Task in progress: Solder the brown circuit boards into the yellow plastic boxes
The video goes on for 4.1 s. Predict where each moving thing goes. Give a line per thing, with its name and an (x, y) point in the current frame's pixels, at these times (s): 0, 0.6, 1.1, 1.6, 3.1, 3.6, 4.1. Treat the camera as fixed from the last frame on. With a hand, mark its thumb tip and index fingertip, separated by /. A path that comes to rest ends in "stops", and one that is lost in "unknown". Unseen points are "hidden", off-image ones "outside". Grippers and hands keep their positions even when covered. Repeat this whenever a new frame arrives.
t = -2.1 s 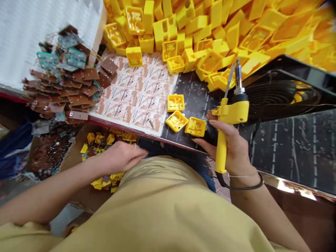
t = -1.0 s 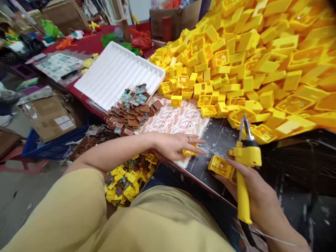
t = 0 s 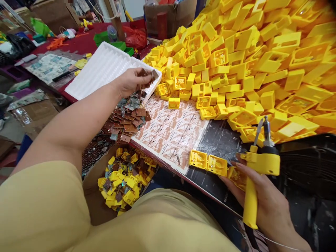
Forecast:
yellow soldering gun: (260, 165) (228, 146) (235, 160) (261, 172) (279, 177) (268, 191) (258, 204)
yellow plastic box: (198, 160) (198, 160) (198, 160) (198, 160) (198, 160) (207, 169) (210, 172)
wired brown and green circuit board: (146, 76) (186, 117) (164, 148) (165, 135) hidden hidden hidden
wired brown and green circuit board: hidden (201, 111) (196, 116) stops
left hand: (157, 74)/(157, 77) (191, 124)/(196, 116) (159, 134)/(163, 131) (171, 138)/(168, 138) (185, 152)/(187, 154) (192, 160)/(189, 162) (194, 160)/(190, 161)
right hand: (225, 175)/(240, 160) (196, 168)/(206, 151) (202, 174)/(207, 163) (228, 189)/(234, 180) (239, 194)/(241, 183) unknown

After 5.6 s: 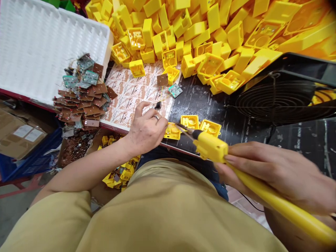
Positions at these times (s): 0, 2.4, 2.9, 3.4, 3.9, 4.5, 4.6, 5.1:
yellow soldering gun: (211, 148) hidden (207, 156) (230, 140) (243, 114) (211, 113) (218, 113) (247, 130)
yellow plastic box: (172, 131) (168, 133) (167, 134) (166, 131) (166, 131) (166, 131) (161, 132) (164, 134)
yellow plastic box: (210, 128) (210, 128) (210, 128) (210, 128) (210, 128) (199, 137) (202, 137) (209, 138)
wired brown and green circuit board: (162, 80) (162, 80) (162, 80) (162, 80) (173, 91) (161, 83) stops
left hand: (164, 125)/(163, 129) (159, 129)/(158, 132) (160, 128)/(158, 132) (170, 103)/(166, 104) (166, 92)/(170, 93) (158, 122)/(165, 120) (156, 125)/(159, 127) (169, 123)/(169, 125)

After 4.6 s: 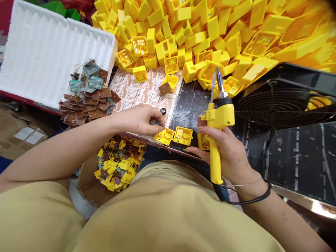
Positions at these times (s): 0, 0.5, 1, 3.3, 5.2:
yellow soldering gun: (219, 118) (248, 134) (251, 156) (222, 156) (226, 119)
yellow plastic box: (164, 136) (168, 138) (168, 141) (167, 142) (144, 131)
yellow plastic box: (183, 136) (183, 136) (183, 136) (183, 137) (161, 136)
yellow plastic box: (204, 141) (211, 141) (211, 141) (211, 141) (198, 133)
yellow plastic box: (171, 83) (171, 83) (171, 83) (171, 83) (169, 91)
left hand: (159, 128)/(161, 130) (171, 126)/(171, 128) (174, 133)/(172, 136) (177, 128)/(174, 131) (160, 99)/(159, 101)
right hand: (187, 147)/(196, 129) (226, 161)/(232, 139) (257, 167)/(283, 148) (228, 172)/(239, 172) (199, 144)/(205, 129)

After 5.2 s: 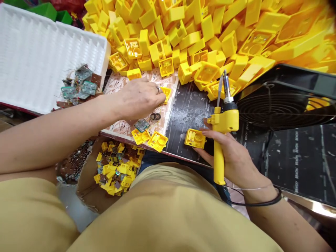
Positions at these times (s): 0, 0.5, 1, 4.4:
yellow soldering gun: (224, 122) (216, 124) (215, 124) hidden
yellow plastic box: (195, 139) (187, 138) (186, 138) (186, 135)
left hand: (156, 103)/(156, 105) (157, 119)/(157, 117) (157, 119)/(159, 120) (182, 127)/(179, 130)
right hand: (198, 149)/(203, 134) (189, 149)/(194, 134) (189, 148)/(193, 135) unknown

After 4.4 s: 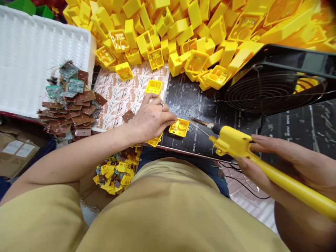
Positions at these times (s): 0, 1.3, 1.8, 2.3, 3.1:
yellow soldering gun: hidden (221, 154) (213, 154) (230, 148) (223, 145)
left hand: (174, 120)/(173, 123) (172, 123)/(171, 128) (171, 123)/(167, 127) (172, 123)/(167, 128) (173, 120)/(171, 123)

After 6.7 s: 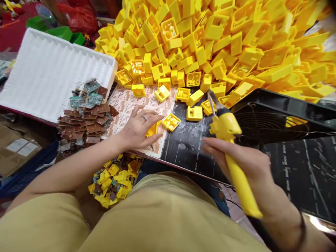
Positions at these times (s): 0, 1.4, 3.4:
yellow soldering gun: hidden (199, 124) (226, 132)
yellow plastic box: (153, 129) (158, 140) (172, 143)
yellow plastic box: hidden (191, 146) (201, 152)
left hand: (163, 136)/(167, 121) (152, 143)/(170, 127) (69, 43)/(76, 39)

